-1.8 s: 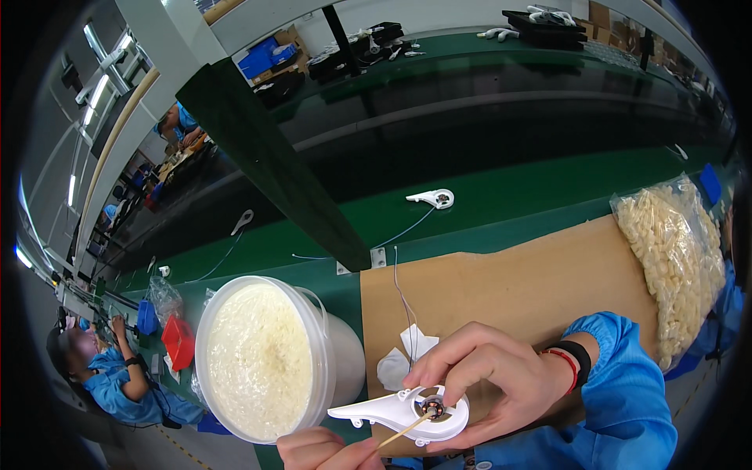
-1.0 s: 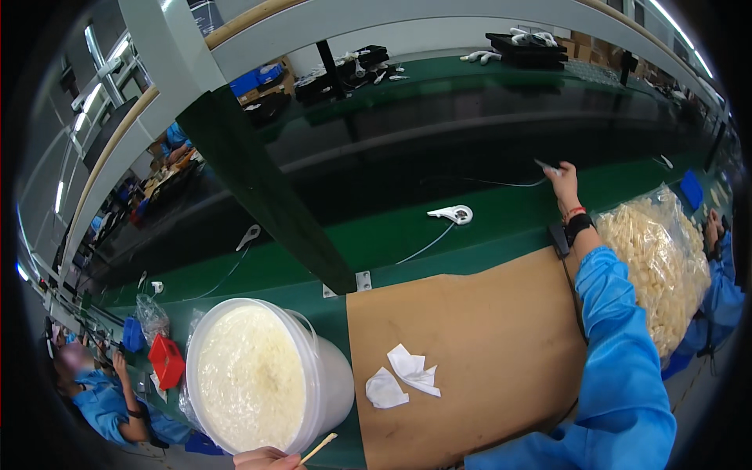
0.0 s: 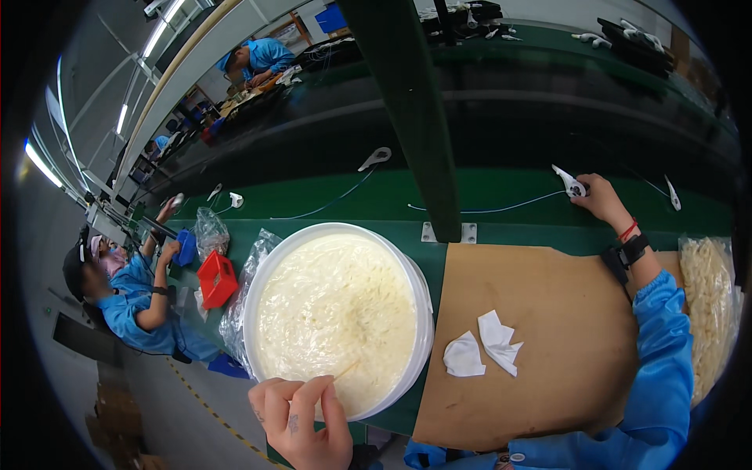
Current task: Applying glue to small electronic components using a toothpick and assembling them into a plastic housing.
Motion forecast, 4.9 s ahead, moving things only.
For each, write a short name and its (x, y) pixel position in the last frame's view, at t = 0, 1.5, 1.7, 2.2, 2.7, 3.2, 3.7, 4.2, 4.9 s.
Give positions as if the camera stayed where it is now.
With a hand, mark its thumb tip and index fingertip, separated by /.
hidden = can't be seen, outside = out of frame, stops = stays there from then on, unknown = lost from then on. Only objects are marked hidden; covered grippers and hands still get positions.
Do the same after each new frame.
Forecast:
wooden toothpick: (341, 374) (511, 398) (509, 401) (514, 402) (431, 406) (407, 399) (406, 402) (514, 404) (531, 410)
white plastic housing with wire: (570, 183) (472, 390) (474, 391) (475, 391) (641, 154) (720, 205) stops
white plastic housing with wire: (376, 157) (376, 157) (376, 157) (376, 157) (376, 157) (376, 157) (531, 183) (529, 386) (538, 399)
left hand: (328, 389)/(327, 382) (477, 403)/(483, 399) (475, 407)/(479, 408) (481, 408)/(480, 407) (401, 418)/(400, 410) (375, 409)/(376, 401) (371, 416)/(376, 411) (487, 416)/(480, 409) (499, 420)/(503, 415)
right hand: (576, 201)/(578, 182) (536, 402)/(539, 351) (535, 402)/(538, 350) (534, 404)/(538, 350) (620, 167)/(631, 147) (544, 163)/(540, 136) (532, 200)/(529, 167) (540, 412)/(572, 350) (540, 434)/(583, 364)

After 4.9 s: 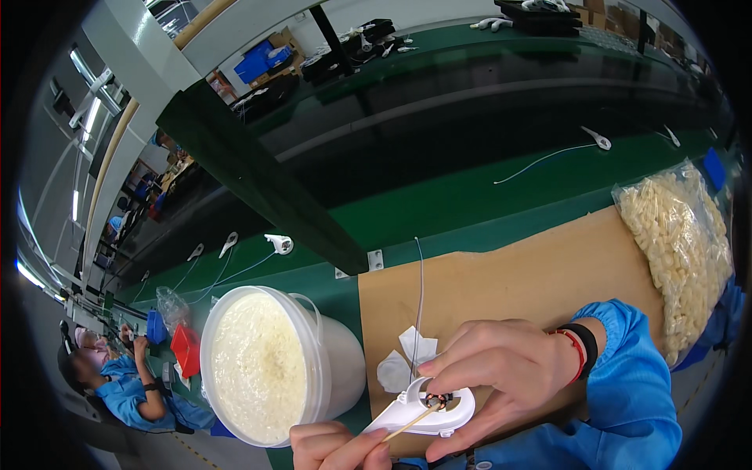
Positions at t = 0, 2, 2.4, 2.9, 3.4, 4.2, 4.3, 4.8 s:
wooden toothpick: (410, 423) (401, 311) (402, 314) (271, 400) (274, 399) (370, 414) stops
white plastic housing with wire: (425, 411) (551, 170) stops
white plastic housing with wire: (280, 243) (280, 243) (280, 243) (382, 216) (368, 222) (300, 382) (308, 380) (329, 382)
crumpled white tissue: (417, 345) hidden (433, 400) (437, 376) stops
left hand: (379, 433)/(374, 429) (386, 329)/(394, 323) (374, 339)/(380, 334) (264, 415)/(258, 411) (267, 412)/(261, 407) (344, 424)/(334, 420) (345, 422)/(335, 419) (350, 425)/(341, 423)
right hand: (431, 445)/(427, 383) (418, 353)/(417, 351) (427, 385)/(426, 382) (412, 224)/(414, 193) (402, 226)/(403, 198) (392, 416)/(378, 365) (394, 415)/(378, 364) (395, 418)/(384, 364)

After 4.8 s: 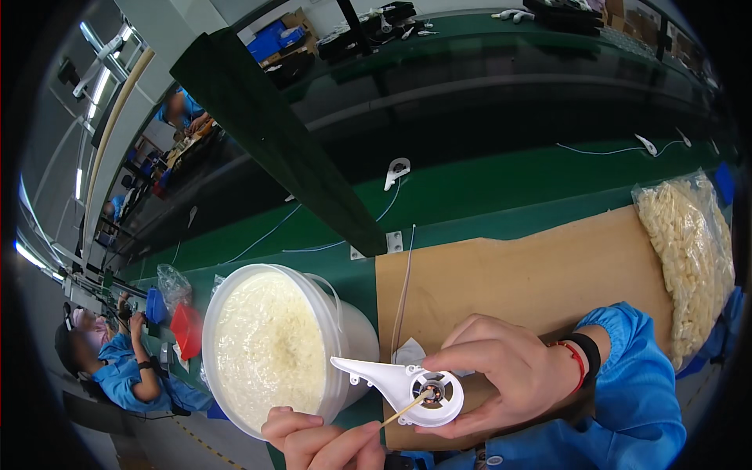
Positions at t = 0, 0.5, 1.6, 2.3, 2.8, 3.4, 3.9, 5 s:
wooden toothpick: (405, 410) (374, 423) (379, 395) (433, 398) (436, 397) (430, 397) (350, 415) (278, 376)
white plastic housing with wire: (407, 389) (418, 296) (641, 140) stops
white plastic housing with wire: (397, 172) (397, 172) (441, 185) (473, 382) (482, 375) (475, 372) (521, 161) (633, 139)
white plastic housing with wire: (226, 225) (226, 225) (226, 225) (226, 225) (226, 225) (226, 225) (226, 225) (462, 211)
left hand: (375, 422)/(369, 422) (345, 431)/(337, 434) (349, 410)/(346, 409) (396, 411)/(396, 413) (400, 409)/(401, 413) (396, 412)/(396, 417) (323, 429)/(323, 427) (264, 397)/(262, 391)
right hand: (427, 414)/(428, 357) (456, 327)/(460, 248) (455, 205)/(448, 170) (456, 411)/(450, 347) (456, 412)/(452, 346) (458, 408)/(451, 344) (521, 168)/(526, 138) (491, 223)/(467, 185)

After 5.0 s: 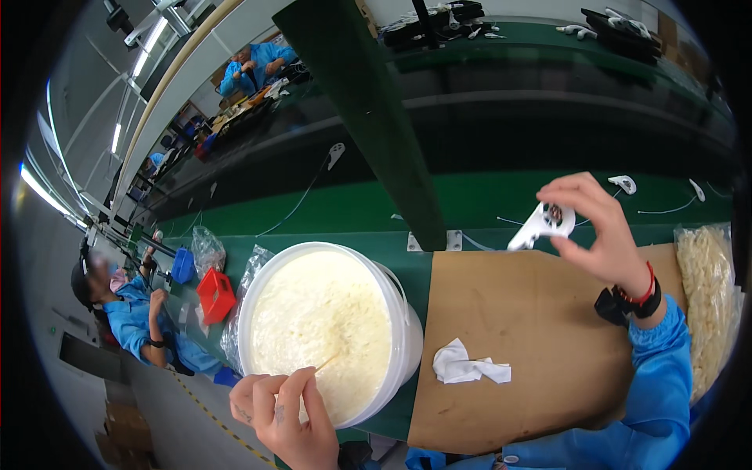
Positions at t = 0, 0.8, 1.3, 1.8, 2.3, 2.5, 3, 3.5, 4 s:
wooden toothpick: (328, 362) (443, 413) (450, 409) (447, 409) (447, 414) (449, 411) (389, 416) (378, 412) (335, 381)
white plastic housing with wire: (544, 223) (468, 400) (488, 399) (501, 396) (515, 391) (513, 392) (552, 199) (628, 165) (628, 165)
left hand: (307, 383)/(308, 376) (408, 422)/(406, 420) (416, 420)/(418, 415) (413, 420)/(413, 414) (414, 423)/(414, 418) (416, 422)/(416, 416) (365, 423)/(366, 415) (345, 404)/(349, 397) (307, 397)/(305, 390)
right hand: (559, 238)/(546, 198) (468, 427)/(468, 364) (473, 433)/(476, 367) (477, 428)/(477, 370) (477, 428)/(479, 370) (471, 432)/(473, 372) (548, 219)/(555, 188) (560, 154)/(571, 142) (477, 143)/(479, 133)

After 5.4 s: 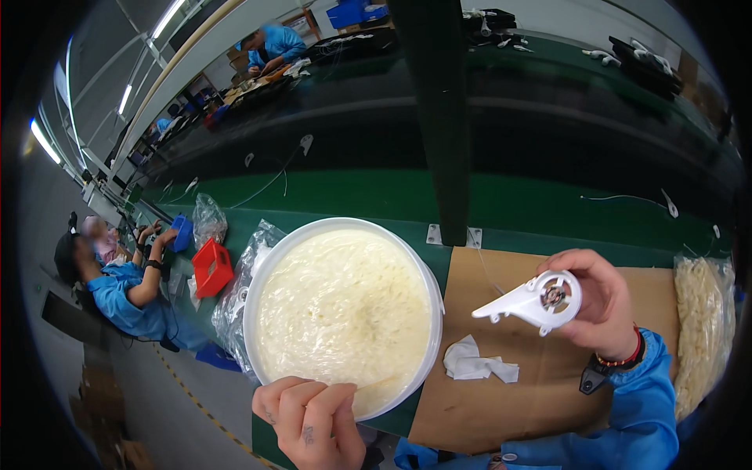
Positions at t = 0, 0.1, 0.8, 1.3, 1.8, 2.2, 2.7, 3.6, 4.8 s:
wooden toothpick: (376, 384) (377, 385) (500, 405) (503, 405) (506, 406) (507, 411) (426, 425) (354, 389) (363, 387)
white plastic housing with wire: (536, 302) (528, 318) (547, 376) (542, 376) (529, 383) (521, 385) (611, 183) (698, 222) (698, 222)
left hand: (348, 396)/(348, 389) (347, 398)/(348, 392) (464, 409)/(470, 406) (468, 411)/(484, 402) (466, 419)/(488, 416) (467, 424)/(487, 426) (395, 427)/(396, 429) (330, 404)/(329, 395) (334, 402)/(335, 395)
right hand: (556, 338)/(553, 263) (546, 358)/(550, 282) (522, 419)/(545, 367) (528, 416)/(548, 366) (524, 421)/(548, 369) (523, 421)/(548, 367) (615, 221)/(629, 184) (589, 189)/(601, 169) (550, 198)/(554, 180)

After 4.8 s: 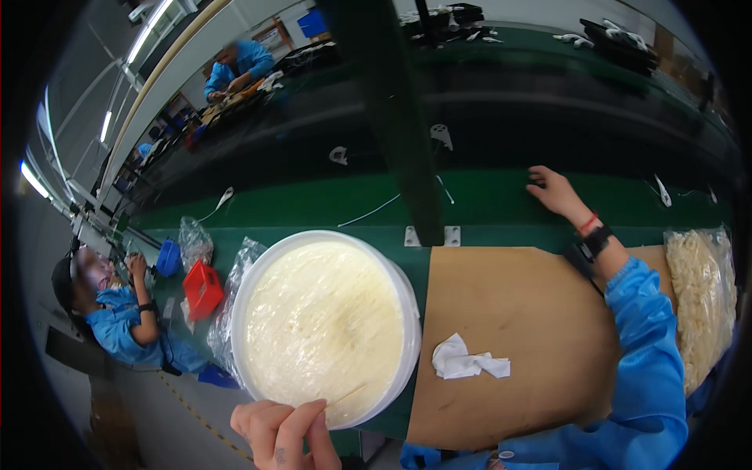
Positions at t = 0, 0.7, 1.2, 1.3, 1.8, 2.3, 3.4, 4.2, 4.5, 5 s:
wooden toothpick: (345, 395) (318, 389) (377, 409) (421, 415) (519, 414) (525, 410) (521, 413) (523, 410) (527, 405) (513, 411)
white plastic housing with wire: (442, 136) (471, 151) (518, 177) (536, 246) (550, 384) (554, 389) (557, 389) (556, 388) (553, 384) (542, 364)
left hand: (320, 411)/(317, 404) (292, 397)/(292, 390) (345, 420)/(344, 414) (387, 426)/(383, 419) (485, 426)/(492, 425) (492, 418)/(499, 416) (493, 424)/(490, 416) (496, 418)/(501, 417) (494, 420)/(510, 422) (484, 424)/(492, 430)
right hand: (529, 187)/(532, 169) (453, 144)/(457, 130) (515, 194)/(514, 154) (533, 276)/(539, 211) (532, 416)/(566, 361) (539, 423)/(567, 369) (534, 424)/(583, 366) (533, 424)/(579, 364) (536, 420)/(572, 361) (525, 408)/(554, 334)

